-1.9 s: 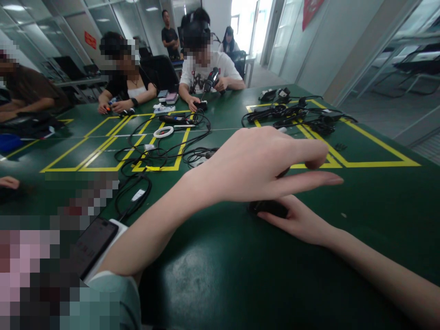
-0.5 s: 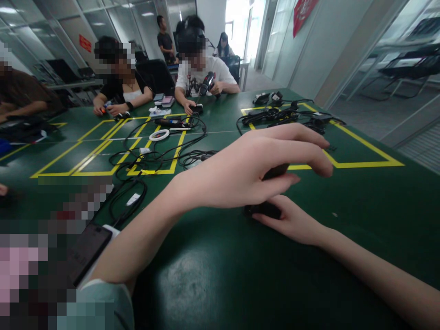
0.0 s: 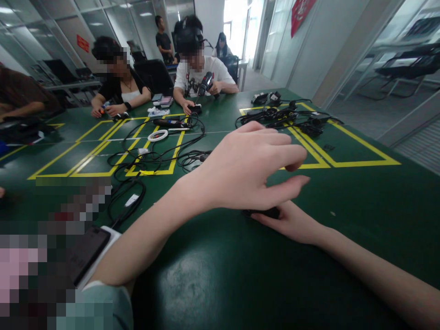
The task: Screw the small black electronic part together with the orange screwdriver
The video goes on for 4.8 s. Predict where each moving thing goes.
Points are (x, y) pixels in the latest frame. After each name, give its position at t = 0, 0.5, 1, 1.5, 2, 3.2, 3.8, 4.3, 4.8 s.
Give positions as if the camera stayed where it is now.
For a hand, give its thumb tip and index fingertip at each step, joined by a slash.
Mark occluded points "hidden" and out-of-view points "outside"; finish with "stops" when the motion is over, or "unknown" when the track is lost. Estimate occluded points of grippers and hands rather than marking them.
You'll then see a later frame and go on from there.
orange and black screwdriver: (271, 170) (271, 169) hidden hidden hidden (272, 170) (263, 173) (266, 167) (265, 168)
left hand: (302, 177)/(287, 180) (288, 164)/(312, 174) (290, 177)/(314, 179) (283, 163)/(322, 174) (283, 179)/(311, 192) (285, 169)/(346, 171) (274, 169)/(300, 168) (281, 164)/(294, 162) (285, 167)/(308, 160)

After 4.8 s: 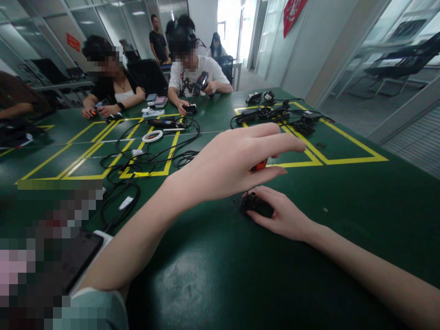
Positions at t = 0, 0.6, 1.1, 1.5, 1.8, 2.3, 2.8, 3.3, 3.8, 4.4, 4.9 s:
orange and black screwdriver: (258, 168) (260, 170) (260, 172) (261, 173) (256, 184) (250, 169) (259, 169) (258, 160) (261, 168) (259, 165) (251, 167)
small black electronic part: (257, 205) (260, 209) (264, 215) (257, 205) stops
left hand: (278, 166)/(300, 158) (280, 158)/(320, 169) (326, 183)/(309, 182) (290, 162)/(345, 136) (298, 190)/(329, 185) (313, 161)/(274, 171) (288, 143)/(311, 164) (323, 148)/(272, 153) (284, 139)/(289, 174) (296, 137)/(297, 161) (311, 169)/(261, 157)

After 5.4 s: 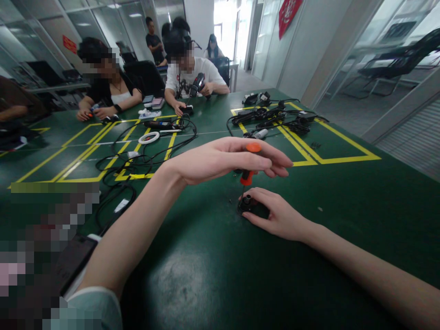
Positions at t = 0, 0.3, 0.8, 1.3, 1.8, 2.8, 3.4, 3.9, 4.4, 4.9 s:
orange and black screwdriver: (249, 171) (246, 166) (239, 163) (250, 166) (252, 159) (244, 161) (246, 160) (247, 164) (243, 167) (256, 168)
left hand: (273, 170)/(290, 172) (281, 188)/(258, 180) (275, 186)/(259, 176) (249, 188)/(259, 180) (269, 175)/(272, 152) (248, 161)/(271, 164) (245, 167)/(269, 169) (251, 168)/(274, 163) (243, 167)/(266, 159) (274, 165)/(280, 168)

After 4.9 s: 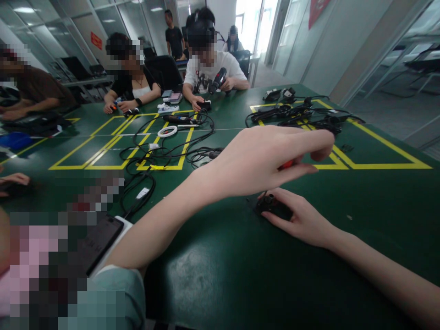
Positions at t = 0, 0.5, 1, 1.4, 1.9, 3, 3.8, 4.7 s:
orange and black screwdriver: (285, 166) (284, 169) (283, 173) (281, 172) (277, 169) (265, 166) (260, 182) hidden
left hand: (308, 163)/(312, 168) (293, 159)/(322, 166) (287, 167)/(322, 174) (284, 167)/(321, 169) (279, 166)/(317, 167) (275, 163)/(273, 166) (268, 175)/(268, 174) (261, 215)/(285, 191)

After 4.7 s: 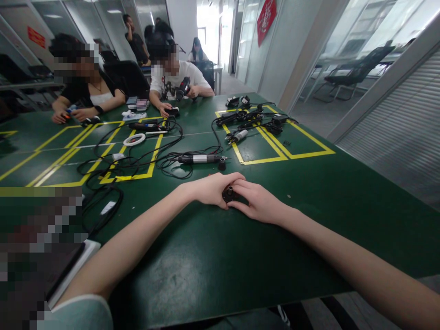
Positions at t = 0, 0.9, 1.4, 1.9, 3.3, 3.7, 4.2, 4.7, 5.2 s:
small black electronic part: (234, 195) (233, 194) (228, 192) stops
left hand: (228, 208)/(245, 185) (224, 208)/(247, 178) (227, 205)/(235, 195) (228, 205)/(231, 199) (228, 203)/(234, 195) (229, 203)/(233, 196) (230, 203)/(233, 195) (230, 203)/(229, 196) (230, 203)/(233, 195)
right hand: (228, 204)/(226, 198) (228, 204)/(228, 200) (233, 202)/(235, 202) (230, 198)/(235, 198) (244, 173)/(242, 156) (243, 174)/(238, 159) (241, 177)/(231, 170) (240, 180)/(237, 155) (247, 173)/(242, 165)

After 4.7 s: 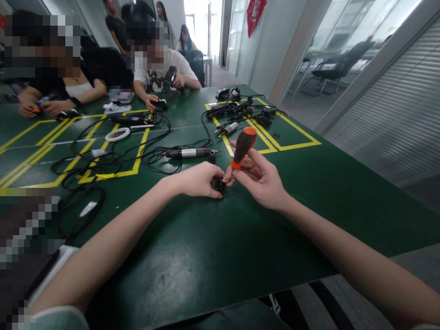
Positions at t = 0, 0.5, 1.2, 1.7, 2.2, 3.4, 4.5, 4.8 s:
orange and black screwdriver: (240, 154) (247, 149) (236, 159) (231, 177) (225, 175) stops
small black electronic part: (218, 185) (218, 184) (218, 182) (220, 179) (217, 163) (176, 168) (193, 171) (198, 169)
left hand: (221, 197)/(219, 191) (221, 198)/(223, 189) (221, 196)/(225, 187) (222, 191)/(230, 182) (219, 174)/(228, 162) (175, 166)/(182, 157) (193, 169)/(198, 162) (197, 165)/(204, 163)
right hand: (229, 174)/(226, 148) (235, 166)/(231, 158) (231, 170)/(225, 158) (231, 183)/(224, 176) (228, 175)/(223, 171) (225, 177)/(220, 174) (229, 171)/(220, 177) (227, 171)/(219, 178)

